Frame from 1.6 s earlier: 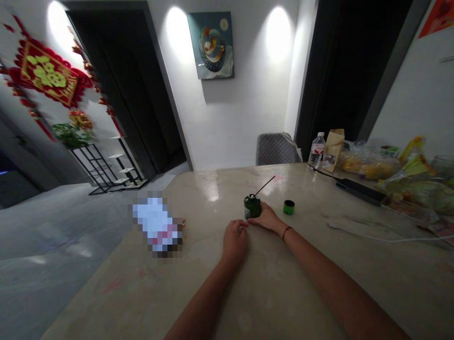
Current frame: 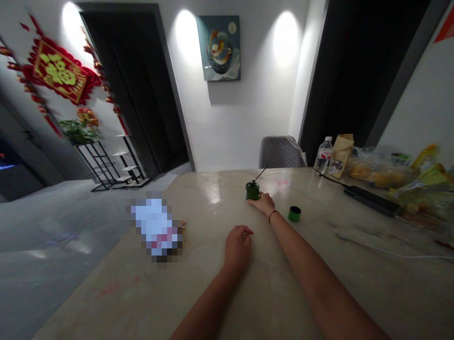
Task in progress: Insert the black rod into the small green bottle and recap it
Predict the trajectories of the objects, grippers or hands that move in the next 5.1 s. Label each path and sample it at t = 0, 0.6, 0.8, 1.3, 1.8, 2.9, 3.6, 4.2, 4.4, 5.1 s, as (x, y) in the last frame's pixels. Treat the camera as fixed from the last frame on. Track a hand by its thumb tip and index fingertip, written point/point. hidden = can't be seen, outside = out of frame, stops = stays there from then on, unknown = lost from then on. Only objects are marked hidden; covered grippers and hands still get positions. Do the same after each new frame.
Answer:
left hand: (246, 237)/(252, 235) (245, 236)/(252, 234) (246, 237)/(253, 235) (246, 237)/(253, 235) (245, 237)/(252, 235) (246, 237)/(253, 236) (246, 237)/(252, 235) (247, 235)/(251, 231) (239, 228)/(239, 214) (241, 232)/(244, 214)
right hand: (248, 201)/(257, 195) (247, 197)/(257, 192) (248, 198)/(256, 193) (249, 199)/(260, 190) (249, 198)/(259, 191) (248, 202)/(255, 192) (250, 201)/(254, 193) (255, 207)/(261, 194) (262, 214)/(266, 198) (283, 229)/(269, 210)

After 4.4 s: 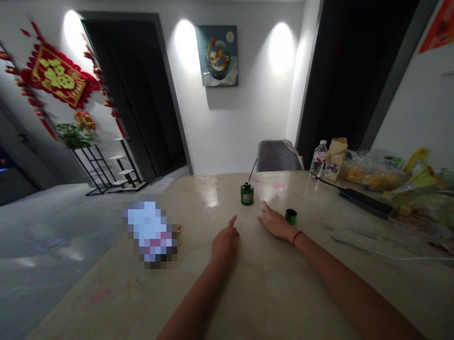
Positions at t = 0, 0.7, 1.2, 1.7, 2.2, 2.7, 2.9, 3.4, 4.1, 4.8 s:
small green glass bottle: (247, 195) (247, 195) (247, 195) (247, 195) (247, 195) (247, 195) (247, 195) (247, 195) (247, 195) (246, 206)
thin black rod: (251, 175) (251, 175) (251, 175) (249, 175) (245, 177) (259, 168) (260, 218) (272, 238) stops
shiny green bottle cap: (291, 216) (291, 216) (291, 216) (291, 216) (291, 216) (291, 216) (291, 216) (285, 217) (245, 177) (245, 190)
left hand: (236, 231)/(236, 218) (237, 235)/(240, 218) (229, 239)/(231, 247) (230, 238)/(231, 246) (230, 237)/(231, 245) (231, 238)/(232, 246) (231, 237)/(232, 246) (231, 238)/(232, 246) (232, 239)/(233, 246) (236, 234)/(234, 234)
right hand: (259, 218)/(263, 201) (280, 232)/(266, 213) (251, 188)/(254, 187) (246, 182)/(247, 184) (244, 180)/(245, 183) (260, 167)/(260, 172) (259, 209)/(265, 214) (283, 223)/(278, 214) (245, 179)/(246, 171) (243, 205)/(244, 192)

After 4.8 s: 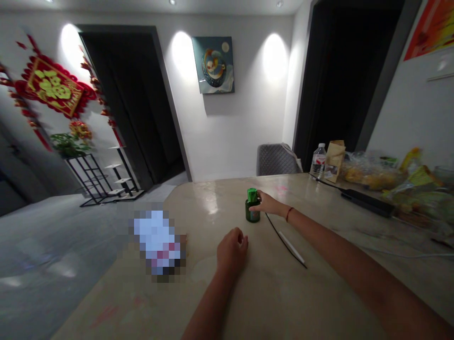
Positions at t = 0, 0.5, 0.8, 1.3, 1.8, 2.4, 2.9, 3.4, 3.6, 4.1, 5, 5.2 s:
small green glass bottle: (253, 211) (251, 236) (251, 236) (252, 236) (248, 226) (254, 221) stops
thin black rod: (283, 240) (283, 240) (283, 240) (283, 240) (283, 240) (281, 232) (272, 228) (293, 240) stops
shiny green bottle cap: (252, 195) (253, 218) (252, 217) (252, 219) (247, 208) (253, 205) stops
left hand: (244, 239)/(243, 240) (257, 250)/(252, 232) (257, 250)/(251, 230) (257, 250)/(251, 231) (244, 240)/(234, 225) (245, 240)/(248, 238) (246, 243)/(250, 232) (247, 233)/(238, 248) (252, 223)/(242, 244) (235, 224)/(241, 253) (239, 230)/(238, 240) (243, 231)/(237, 233)
right hand: (250, 209)/(249, 196) (257, 229)/(249, 207) (268, 220)/(257, 209) (272, 214)/(266, 213) (279, 228)/(278, 215) (284, 237)/(280, 238) (271, 231)/(268, 226) (279, 222)/(287, 228) (276, 209)/(285, 229) (275, 216)/(287, 244) (248, 207)/(252, 199) (248, 209)/(252, 200)

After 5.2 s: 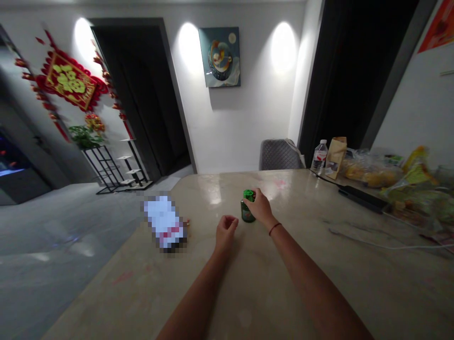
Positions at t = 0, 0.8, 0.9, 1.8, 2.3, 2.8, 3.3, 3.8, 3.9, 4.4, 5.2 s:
small green glass bottle: (248, 211) (237, 221) (238, 221) (243, 223) (244, 223) stops
shiny green bottle cap: (249, 196) (242, 205) (243, 206) (249, 211) (250, 212) stops
left hand: (238, 218)/(234, 220) (246, 224)/(231, 210) (246, 225)/(233, 210) (253, 229)/(240, 212) stops
right hand: (244, 200)/(249, 191) (234, 209)/(239, 204) (236, 206)/(242, 204) (250, 209)/(249, 205) (248, 207)/(250, 197) (249, 211)/(250, 197) (248, 207)/(250, 203) (248, 210)/(249, 201) (248, 207)/(250, 203) (251, 209)/(255, 206) (250, 207)/(255, 207)

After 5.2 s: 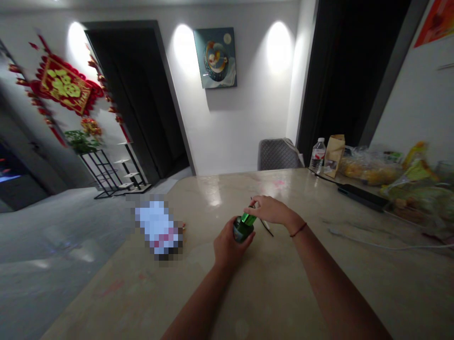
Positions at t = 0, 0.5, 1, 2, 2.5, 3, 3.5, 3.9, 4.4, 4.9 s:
right hand: (246, 210)/(251, 209) (249, 214)/(247, 209) (248, 215)/(249, 204) (244, 206)/(250, 207) (246, 211)/(244, 198) (249, 215)/(247, 204) stops

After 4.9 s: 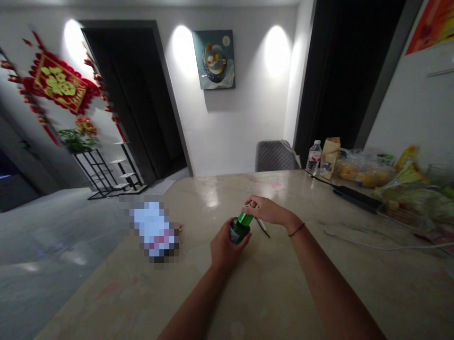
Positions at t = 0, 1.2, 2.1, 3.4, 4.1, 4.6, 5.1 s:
shiny green bottle cap: (245, 217) (246, 218) (246, 217) (246, 217) (247, 211) (270, 214) (270, 216)
right hand: (243, 212)/(245, 208) (247, 212)/(246, 208) (243, 211)/(246, 209) (244, 217)/(244, 210) (246, 218)/(244, 203) (270, 221)/(266, 212) (271, 223)/(267, 215)

